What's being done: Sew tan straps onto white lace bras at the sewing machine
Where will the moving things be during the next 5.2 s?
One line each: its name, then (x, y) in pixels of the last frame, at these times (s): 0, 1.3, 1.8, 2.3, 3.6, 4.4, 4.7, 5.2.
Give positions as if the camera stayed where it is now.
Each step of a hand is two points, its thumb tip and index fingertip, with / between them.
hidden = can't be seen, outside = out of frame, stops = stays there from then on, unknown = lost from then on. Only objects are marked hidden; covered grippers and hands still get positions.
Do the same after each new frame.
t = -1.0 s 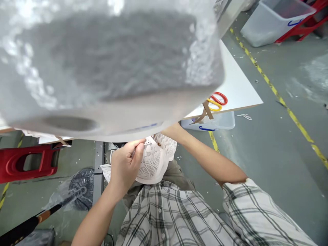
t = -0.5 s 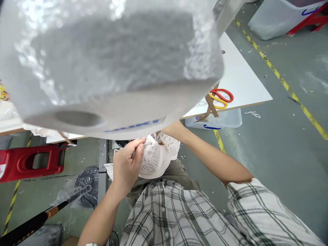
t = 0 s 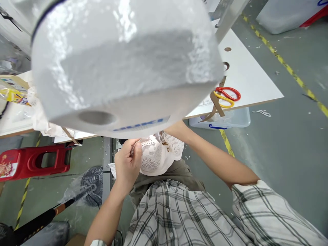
white lace bra: (158, 154) (164, 149) (167, 149) (168, 148) (154, 150) (177, 164) (172, 164) (175, 188)
tan strap: hidden hidden hidden hidden hidden (164, 158) (156, 180) (156, 160)
left hand: (138, 145)/(140, 139) (160, 149)/(155, 133) (160, 149)/(155, 134) (159, 151)/(154, 138) (133, 142)/(137, 142) (152, 163)/(159, 172) (150, 204)/(149, 214) (145, 173)/(146, 154)

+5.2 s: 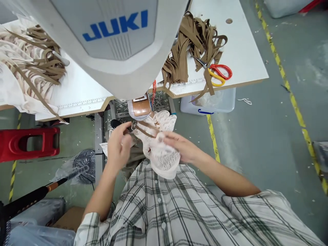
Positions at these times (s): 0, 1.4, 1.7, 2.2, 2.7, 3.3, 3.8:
white lace bra: (160, 152) (156, 120) stops
white lace bra: (105, 147) (113, 154) (173, 163) (178, 147) (168, 146) (164, 151) (156, 137)
tan strap: hidden hidden hidden hidden (194, 60) (168, 121) (159, 116)
left hand: (132, 139)/(134, 125) (122, 152)/(122, 160) (155, 131)/(158, 135) (165, 131)/(155, 142) (158, 132)/(155, 124) (167, 126)/(170, 135) (159, 121)/(165, 128)
right hand: (162, 139)/(151, 138) (131, 165)/(132, 156) (166, 160)/(168, 160) (195, 25)/(195, 21) (190, 51)/(193, 54) (173, 124)/(171, 123) (167, 112)/(156, 123)

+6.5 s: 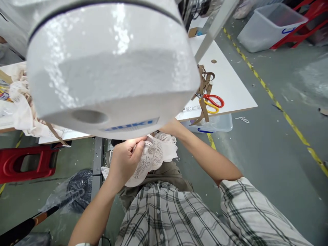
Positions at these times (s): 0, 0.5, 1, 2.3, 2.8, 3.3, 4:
white lace bra: (151, 156) (156, 154) (157, 153) (149, 153) (150, 151) (153, 150) (156, 150)
left hand: (142, 143)/(145, 138) (142, 145)/(145, 140) (138, 146)/(142, 142) (134, 143)/(139, 140) stops

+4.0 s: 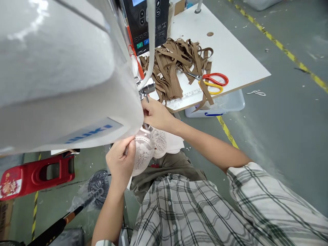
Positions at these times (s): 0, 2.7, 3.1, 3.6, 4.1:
white lace bra: (153, 147) (127, 199) (144, 206) (132, 211) (127, 209)
left hand: (131, 142)/(135, 137) (81, 187)/(93, 171) (123, 189)/(126, 166) (120, 193)/(130, 189) (116, 188)/(123, 187)
right hand: (139, 115)/(137, 115) (153, 182)/(152, 178) (138, 213)/(143, 205) (132, 211)/(143, 207) (128, 212)/(138, 209)

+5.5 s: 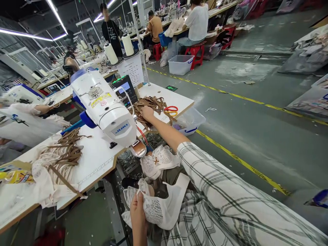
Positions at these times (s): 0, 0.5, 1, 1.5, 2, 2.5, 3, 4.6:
white lace bra: (161, 206) (157, 200) (160, 195) (159, 171) (172, 156) (174, 159) (159, 163) (149, 156)
tan strap: hidden (151, 156) (152, 159) (156, 155) (161, 152) (160, 142) (150, 138) hidden
left hand: (141, 191)/(147, 190) (143, 183)/(145, 183) (157, 175)/(157, 186) (152, 162)/(155, 173) (165, 157)/(166, 164) (161, 156)/(158, 151) (148, 155)/(149, 151) (139, 149)/(142, 146)

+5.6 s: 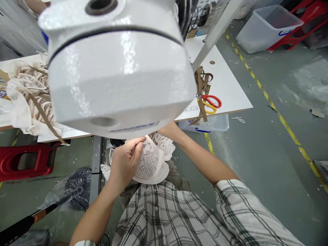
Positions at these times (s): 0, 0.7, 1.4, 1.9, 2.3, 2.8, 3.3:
white lace bra: (152, 161) (152, 161) (156, 164) (166, 158) (163, 171) (179, 200) (179, 200)
left hand: (140, 144)/(144, 139) (136, 147)/(140, 142) (136, 150)/(139, 145) (164, 160)/(163, 147) (150, 167)/(152, 158) (136, 183)/(140, 176) unknown
right hand: (144, 119)/(150, 122) (141, 119)/(141, 121) (142, 121)/(144, 122) (181, 70)/(181, 68) unknown

